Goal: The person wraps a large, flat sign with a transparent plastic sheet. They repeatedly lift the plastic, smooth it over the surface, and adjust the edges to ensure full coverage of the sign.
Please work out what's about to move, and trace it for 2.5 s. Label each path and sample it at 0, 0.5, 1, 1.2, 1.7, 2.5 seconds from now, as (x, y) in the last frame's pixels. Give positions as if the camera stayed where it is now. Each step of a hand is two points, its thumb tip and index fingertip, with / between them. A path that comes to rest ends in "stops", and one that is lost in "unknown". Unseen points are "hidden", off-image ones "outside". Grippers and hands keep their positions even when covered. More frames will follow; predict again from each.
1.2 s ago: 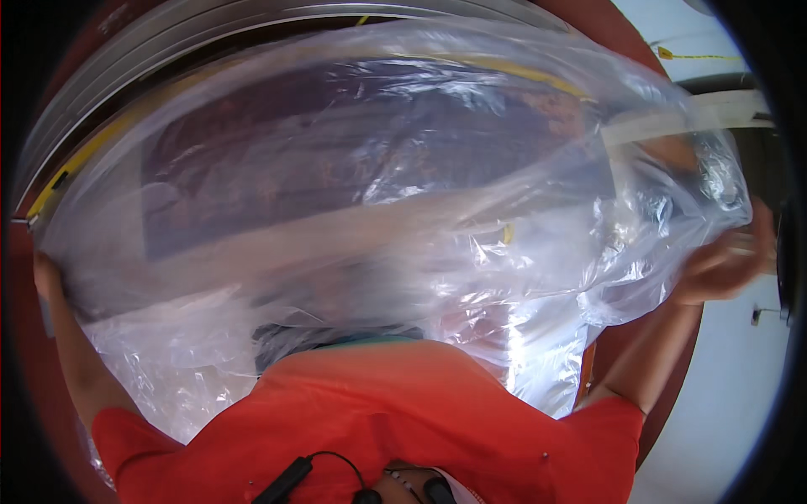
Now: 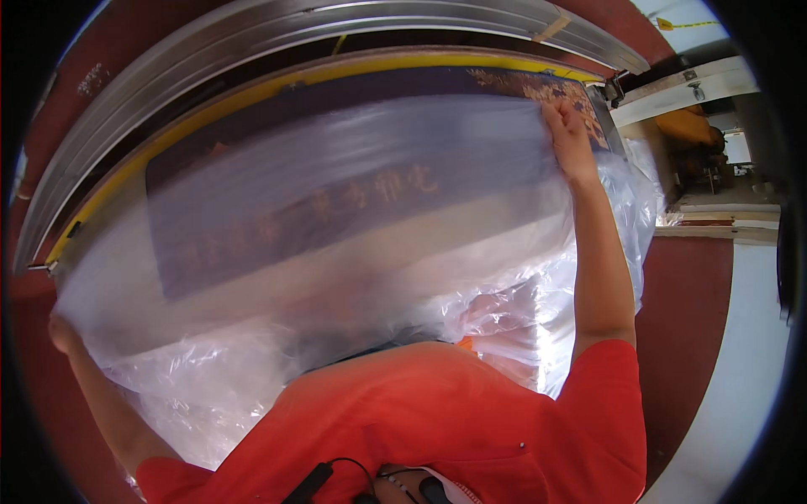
large transparent plastic sheet: (366, 252) (341, 211) (335, 220) (335, 216) (366, 249) (397, 308)
left hand: (53, 311)/(51, 313) (63, 227)/(67, 237) (57, 239)/(63, 235) (51, 237)/(56, 233) (117, 185)/(118, 183) (69, 368)/(67, 364)
right hand: (547, 103)/(546, 114) (539, 61)/(546, 74) (551, 65)/(548, 72) (531, 63)/(531, 68) (466, 95)/(462, 97) (452, 236)/(442, 219)

